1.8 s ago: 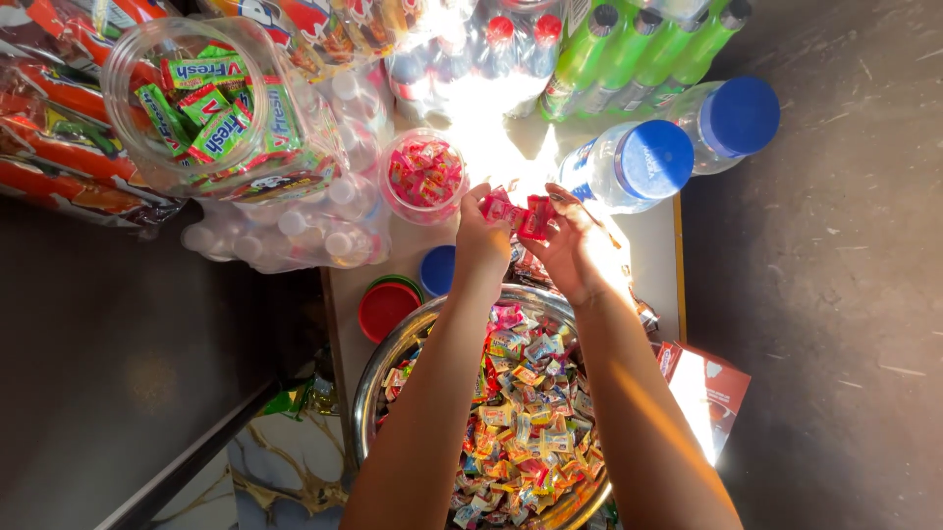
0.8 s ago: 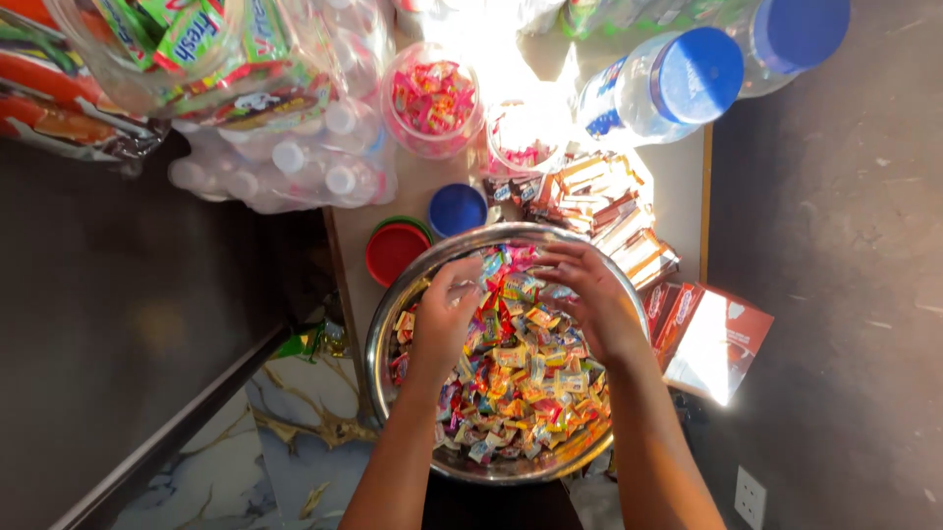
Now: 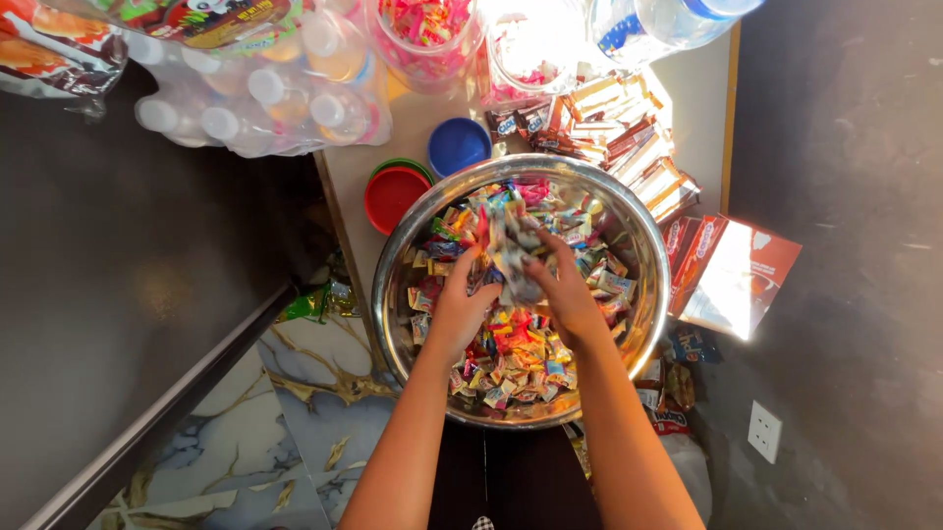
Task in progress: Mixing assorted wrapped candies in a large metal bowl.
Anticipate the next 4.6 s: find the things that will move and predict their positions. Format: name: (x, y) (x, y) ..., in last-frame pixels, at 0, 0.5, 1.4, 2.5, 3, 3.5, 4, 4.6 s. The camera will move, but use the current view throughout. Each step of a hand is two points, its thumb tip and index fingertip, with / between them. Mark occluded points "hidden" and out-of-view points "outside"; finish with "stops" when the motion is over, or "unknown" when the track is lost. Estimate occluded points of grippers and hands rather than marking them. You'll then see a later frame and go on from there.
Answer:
bunch of pink wrapped candies: hidden hidden hidden (627, 357) (623, 360) (619, 364) (627, 368) (648, 331)
pile of assorted wrapped candies: (513, 287) (528, 292) (523, 292) (545, 289) (543, 283) (534, 289) stops
left hand: (495, 286)/(477, 244) (504, 320)/(497, 306) (513, 349)/(504, 336) (533, 330)/(529, 327) (575, 326)/(567, 314) (571, 326)/(561, 322) (566, 325)/(556, 323) (566, 318)/(554, 315)
right hand: (531, 265)/(541, 236) (579, 317)/(577, 304) (522, 321)/(542, 304) (632, 363)/(631, 346) (611, 362)/(619, 344) (614, 357)/(618, 356) (632, 352)/(623, 351) (647, 324)/(646, 313)

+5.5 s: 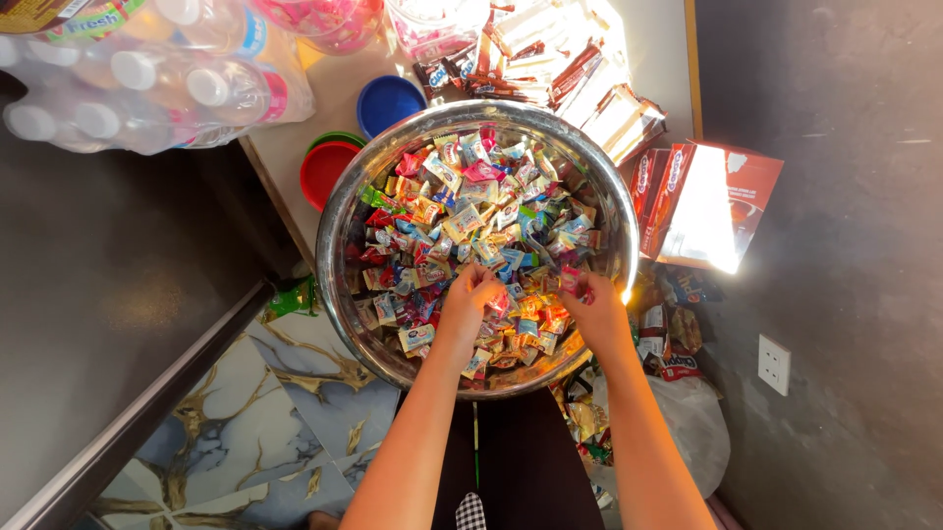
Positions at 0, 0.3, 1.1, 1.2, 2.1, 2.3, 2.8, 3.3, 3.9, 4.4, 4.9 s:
bunch of pink wrapped candies: (497, 300) (490, 300) (416, 139) (400, 96) outside hidden hidden hidden hidden hidden hidden
bunch of pink wrapped candies: (573, 283) (582, 284) (490, 131) (468, 94) hidden hidden hidden hidden hidden hidden hidden
pile of assorted wrapped candies: (479, 250) (479, 250) (479, 250) (479, 250) (479, 250) (479, 250) (465, 247) (465, 245) (468, 243) (457, 247) (459, 251)
left hand: (498, 282)/(487, 285) (493, 276)/(485, 274) (435, 152)/(425, 112) (425, 120)/(408, 60) outside (399, 96)/(402, 80) (457, 168)/(467, 139) (469, 214)/(474, 188) (457, 241)/(445, 234) (378, 182)/(376, 131) (384, 184)/(381, 151)
right hand: (566, 293)/(576, 286) (571, 294)/(570, 279) (483, 139)/(500, 102) (471, 76)/(479, 50) outside (472, 51)/(457, 37) (548, 220)/(550, 191) (571, 233)/(567, 211) (583, 275)/(583, 251) (489, 163)/(475, 124) (489, 171)/(481, 135)

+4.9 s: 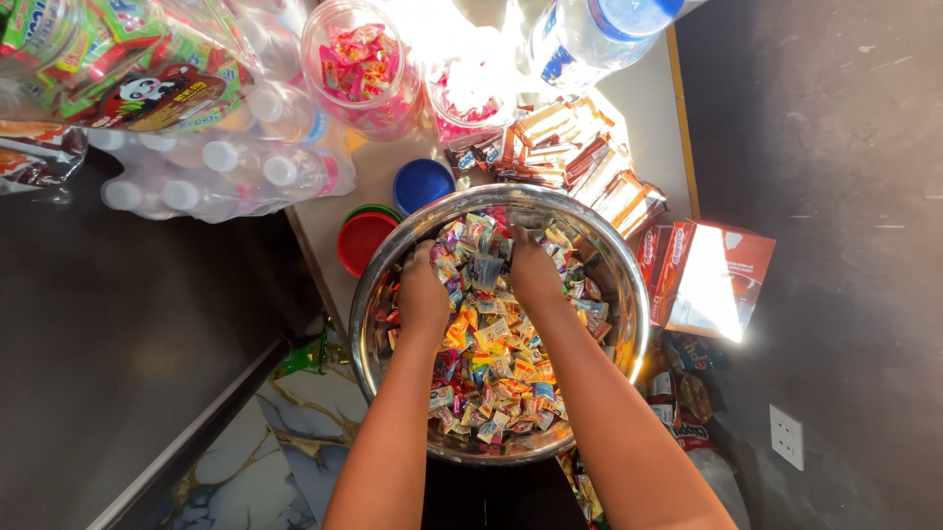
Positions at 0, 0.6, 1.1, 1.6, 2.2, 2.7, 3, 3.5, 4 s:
handful of pink wrapped candies: hidden hidden (412, 306) (438, 319) (391, 346) hidden hidden hidden (450, 304)
left hand: (431, 269)/(430, 240) (433, 286)/(431, 271) (428, 298)/(421, 299) (427, 306)/(423, 307) (395, 332)/(394, 323) (415, 359)/(397, 318) (447, 386)/(458, 359) (411, 346)/(417, 320) (454, 308)/(453, 283)
right hand: (522, 257)/(515, 226) (508, 274)/(512, 245) (511, 288)/(520, 269) (536, 323)/(548, 316) (493, 301)/(486, 296) (421, 292)/(407, 278) (460, 322)/(467, 307) (531, 357)/(522, 339) (484, 276)/(490, 268)

